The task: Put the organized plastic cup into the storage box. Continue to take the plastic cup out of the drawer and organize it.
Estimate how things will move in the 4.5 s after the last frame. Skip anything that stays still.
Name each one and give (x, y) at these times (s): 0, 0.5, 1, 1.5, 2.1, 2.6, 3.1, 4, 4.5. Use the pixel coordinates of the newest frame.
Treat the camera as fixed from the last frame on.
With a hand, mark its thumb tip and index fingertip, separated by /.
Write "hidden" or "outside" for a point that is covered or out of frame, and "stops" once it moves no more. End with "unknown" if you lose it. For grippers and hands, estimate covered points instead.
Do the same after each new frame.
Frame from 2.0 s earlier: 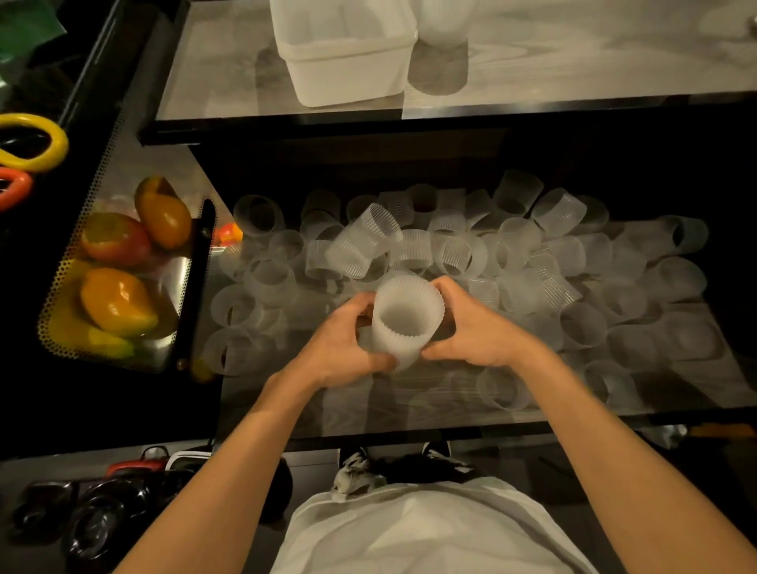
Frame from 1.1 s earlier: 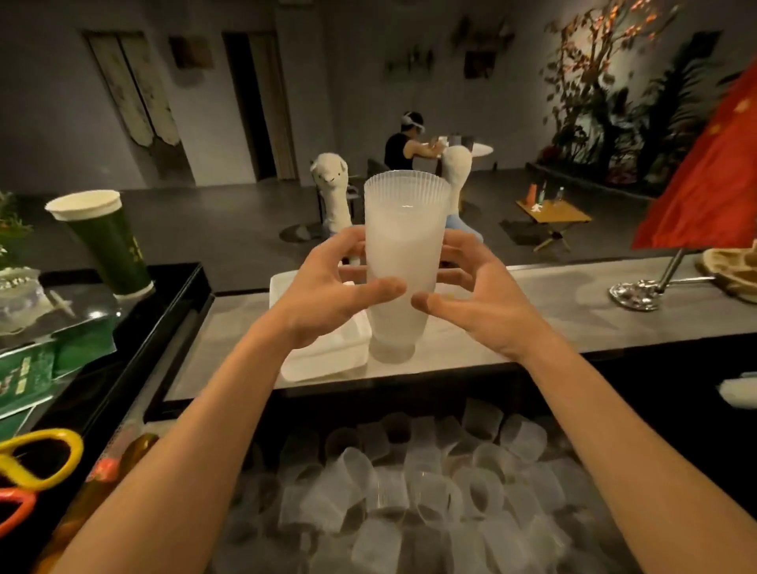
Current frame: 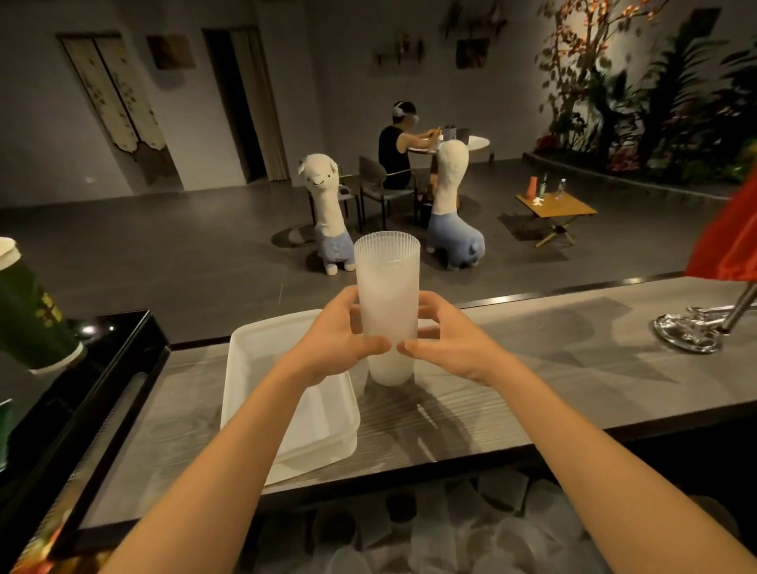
tall stack of plastic cups: (389, 305) (332, 224) (252, 284) (248, 312) (250, 338) stops
short stack of plastic cups: (390, 365) (325, 308) (246, 353) (249, 380) hidden hidden hidden hidden hidden
left hand: (392, 344)/(378, 291) (336, 264)/(309, 212) (251, 315)/(232, 269) (250, 343)/(225, 304) (207, 476)/(197, 472) outside outside outside outside
right hand: (398, 344)/(402, 299) (341, 268)/(355, 212) (260, 317)/(270, 272) (262, 343)/(287, 289) (226, 477)/(222, 477) outside outside outside outside

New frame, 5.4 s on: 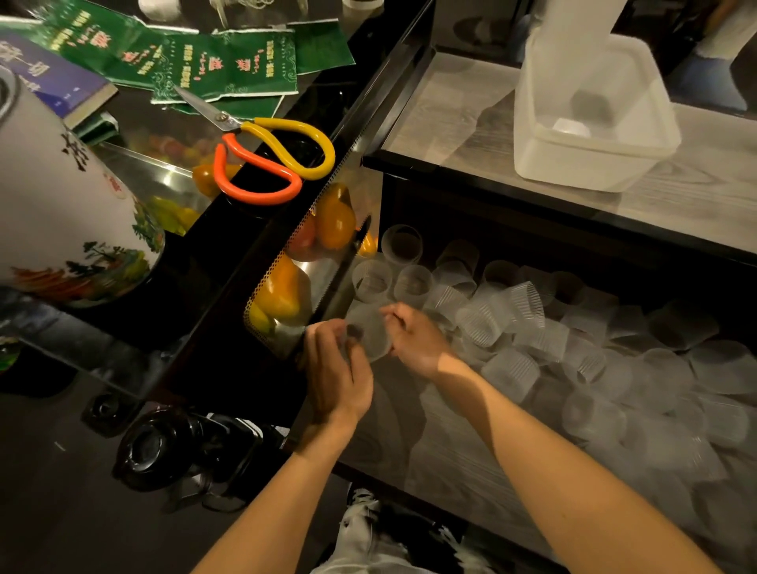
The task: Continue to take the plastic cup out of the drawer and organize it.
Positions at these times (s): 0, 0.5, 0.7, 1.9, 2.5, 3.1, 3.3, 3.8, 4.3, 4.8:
clear ribbed plastic cup: (369, 331) (359, 362) (376, 349) hidden (396, 341) stops
clear ribbed plastic cup: (371, 279) (371, 279) (371, 279) (393, 318) hidden hidden hidden hidden hidden hidden
clear ribbed plastic cup: (401, 246) (401, 246) (401, 246) (401, 246) (402, 247) (403, 265) (398, 275) (411, 274) (407, 290) (402, 287)
left hand: (354, 339)/(346, 326) (351, 370)/(339, 351) (361, 358)/(354, 339) (383, 314)/(379, 301) (380, 263)/(391, 250) (392, 263)/(390, 248) (384, 277)/(383, 261) (398, 259)/(402, 246) (386, 275)/(396, 264) (374, 273)/(388, 263)
right hand: (387, 315)/(376, 311) (382, 366)/(368, 351) (395, 346)/(388, 330) (404, 318)/(405, 328) (421, 266)/(420, 245) (421, 272)/(419, 269) (414, 282)/(413, 273) (430, 257)/(432, 262) (426, 287)/(425, 280) (419, 279)/(424, 282)

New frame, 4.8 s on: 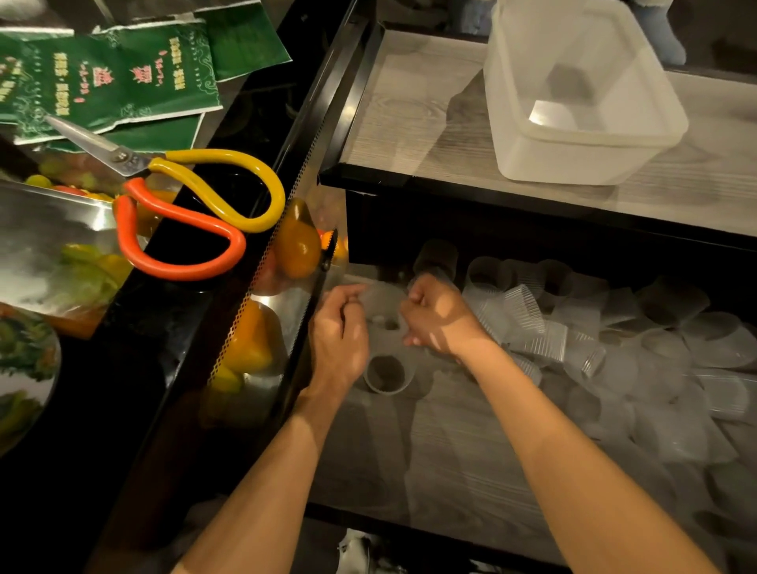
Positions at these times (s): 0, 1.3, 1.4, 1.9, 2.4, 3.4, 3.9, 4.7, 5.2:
clear ribbed plastic cup: hidden (394, 321) (393, 320) (400, 305) (389, 355) hidden hidden hidden hidden
clear ribbed plastic cup: (520, 311) (520, 311) (520, 311) (520, 311) (520, 311) (520, 311) (512, 325) (447, 387) hidden
left hand: (352, 302)/(366, 288) (368, 314)/(376, 311) (372, 313)/(376, 306) (385, 307)/(371, 288) (375, 373)/(374, 333) (480, 340)/(481, 301) (504, 305)/(497, 298) (428, 368)/(431, 358) (472, 331)/(475, 322)
right hand: (404, 301)/(410, 305) (411, 319)/(410, 331) (409, 318)/(407, 326) (419, 293)/(419, 293) (404, 376)/(406, 345) (544, 349)/(553, 328) (528, 353)/(543, 308) (481, 420)/(478, 400) (504, 373)/(516, 329)

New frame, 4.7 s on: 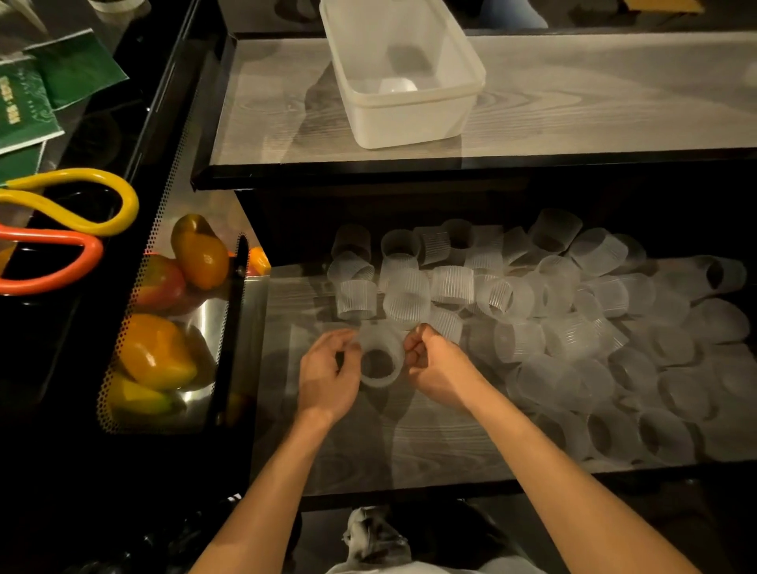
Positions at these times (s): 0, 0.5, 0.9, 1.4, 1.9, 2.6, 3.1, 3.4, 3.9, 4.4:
clear ribbed plastic cup: (378, 360) (378, 360) (378, 360) (378, 360) (378, 360) (378, 360) (378, 360) (378, 360) (384, 359) (420, 367)
clear ribbed plastic cup: (407, 298) (407, 307) (407, 306) (404, 311) (382, 311) hidden hidden hidden hidden hidden
clear ribbed plastic cup: (356, 299) (356, 299) (356, 299) (356, 299) (356, 299) (356, 299) (363, 293) (378, 299) (378, 337) hidden
left hand: (352, 338)/(356, 329) (384, 294)/(388, 287) (385, 296)/(386, 281) (394, 300)/(385, 283) (357, 285)/(367, 281) (339, 304)/(334, 291) (351, 286)/(336, 273) (372, 332)/(367, 287) (374, 374)/(367, 320) (414, 403)/(406, 344)
right hand: (410, 370)/(404, 354) (421, 324)/(425, 283) (420, 324)/(423, 289) (410, 328)/(415, 293) (405, 297)/(405, 311) (390, 309)/(387, 309) (388, 295)/(387, 276) (398, 327)/(398, 279) (402, 358)/(391, 319) (433, 398)/(426, 348)

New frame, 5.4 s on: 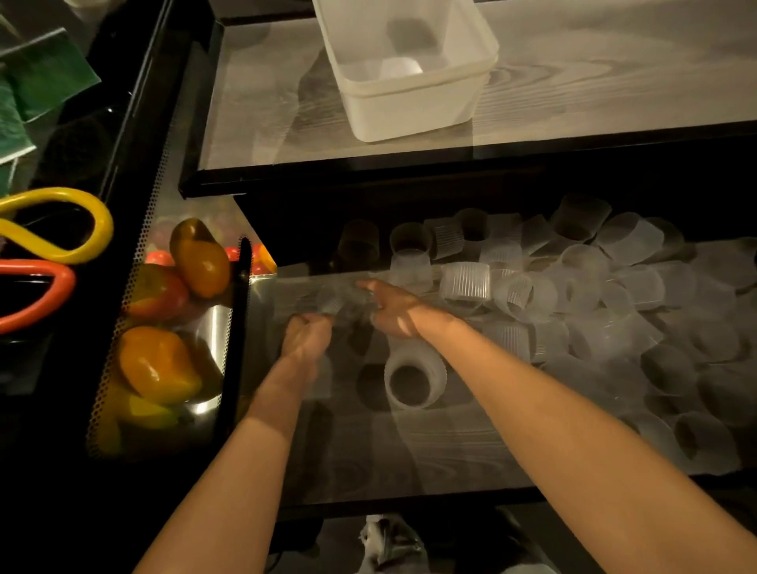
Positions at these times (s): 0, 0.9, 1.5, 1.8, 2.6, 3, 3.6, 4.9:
clear ribbed plastic cup: (345, 303) (437, 381) (425, 382) hidden hidden hidden hidden hidden
clear ribbed plastic cup: (412, 271) (412, 271) (412, 271) (412, 271) (400, 282) (418, 323) (417, 377) hidden
left hand: (330, 315)/(324, 318) (394, 339)/(409, 334) (393, 337)/(402, 328) (385, 318)/(392, 310) (377, 271)/(382, 253) (394, 320)/(400, 297) (394, 372)/(400, 350) (352, 264)/(335, 254)
right hand: (371, 312)/(358, 288) (446, 366)/(453, 367) (449, 356)/(446, 355) (436, 336)/(439, 335) (419, 274)/(418, 260) (453, 313)/(454, 316) (454, 378)/(457, 380) (372, 279)/(372, 252)

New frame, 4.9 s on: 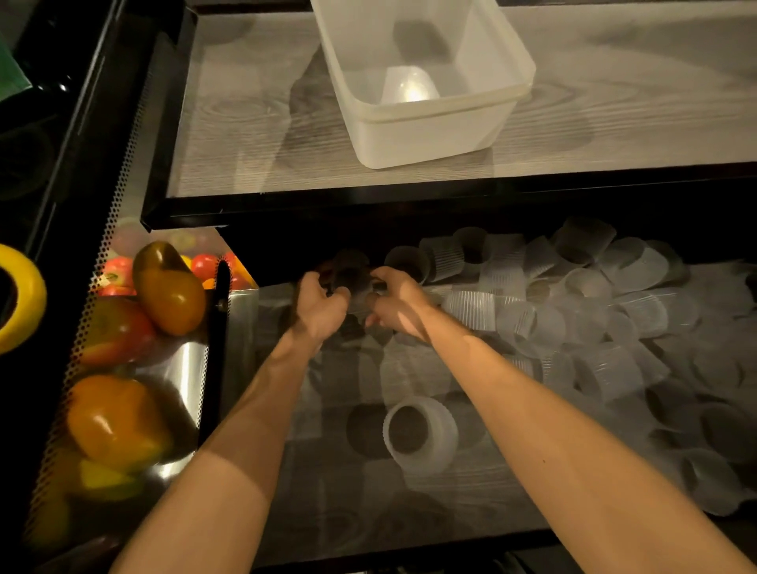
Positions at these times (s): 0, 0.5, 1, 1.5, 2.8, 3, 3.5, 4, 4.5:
clear ribbed plastic cup: (351, 279) (407, 264) (391, 289) (384, 302) (422, 437) hidden hidden hidden hidden
clear ribbed plastic cup: (406, 264) (407, 247) (389, 294) (383, 306) (416, 426) hidden hidden hidden hidden
clear ribbed plastic cup: (470, 311) (470, 311) (470, 311) (470, 311) (470, 311) (470, 311) (460, 324) (448, 335) (444, 339)
left hand: (345, 290)/(325, 278) (384, 264)/(385, 278) (370, 291)/(376, 277) (363, 303)/(363, 282) (400, 414)/(414, 395) (410, 360)/(419, 351) (441, 330)/(445, 314) (424, 325)/(434, 312) (426, 323)/(434, 318)
right hand: (367, 308)/(366, 275) (427, 274)/(426, 275) (407, 303)/(413, 299) (396, 313)/(395, 300) (450, 439)/(462, 436) (476, 371)/(478, 366) (475, 356)/(465, 311) (467, 355)/(467, 311) (465, 352)/(461, 339)

